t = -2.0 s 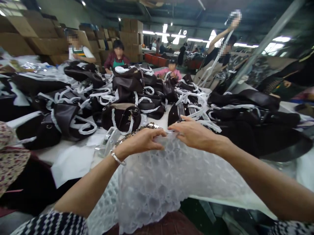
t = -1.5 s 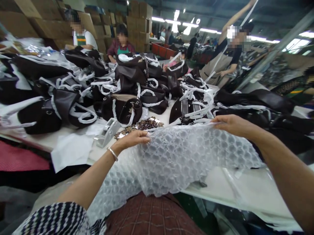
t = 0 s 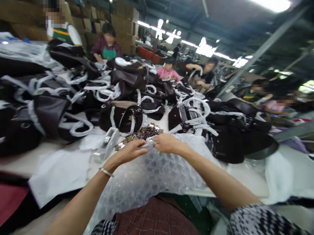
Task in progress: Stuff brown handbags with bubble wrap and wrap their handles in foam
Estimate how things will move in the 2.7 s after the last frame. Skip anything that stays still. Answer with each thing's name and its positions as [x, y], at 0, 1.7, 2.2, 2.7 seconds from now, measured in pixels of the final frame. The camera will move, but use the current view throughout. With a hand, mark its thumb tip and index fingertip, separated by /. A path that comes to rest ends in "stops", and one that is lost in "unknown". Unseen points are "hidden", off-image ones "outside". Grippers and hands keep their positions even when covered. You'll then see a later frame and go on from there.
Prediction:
clear bubble wrap sheet: [164, 168] [188, 129] [193, 144] [198, 145]
left hand: [146, 149]/[144, 151] [159, 118]/[160, 118] unknown
right hand: [154, 145]/[153, 146] [213, 139]/[210, 123] [216, 139]/[214, 139] [192, 124]/[190, 125]

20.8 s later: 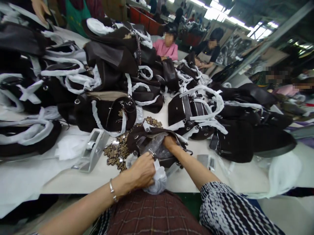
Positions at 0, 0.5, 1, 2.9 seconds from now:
clear bubble wrap sheet: hidden [157, 146] [173, 170] [161, 163]
white foam strip roll: [155, 178] [154, 169] [162, 160] hidden
dark brown handbag: [156, 150] [161, 152] [160, 157] [160, 158]
left hand: [152, 175]/[150, 171] [148, 166]/[150, 164] [166, 159]/[166, 158] [156, 153]/[154, 155]

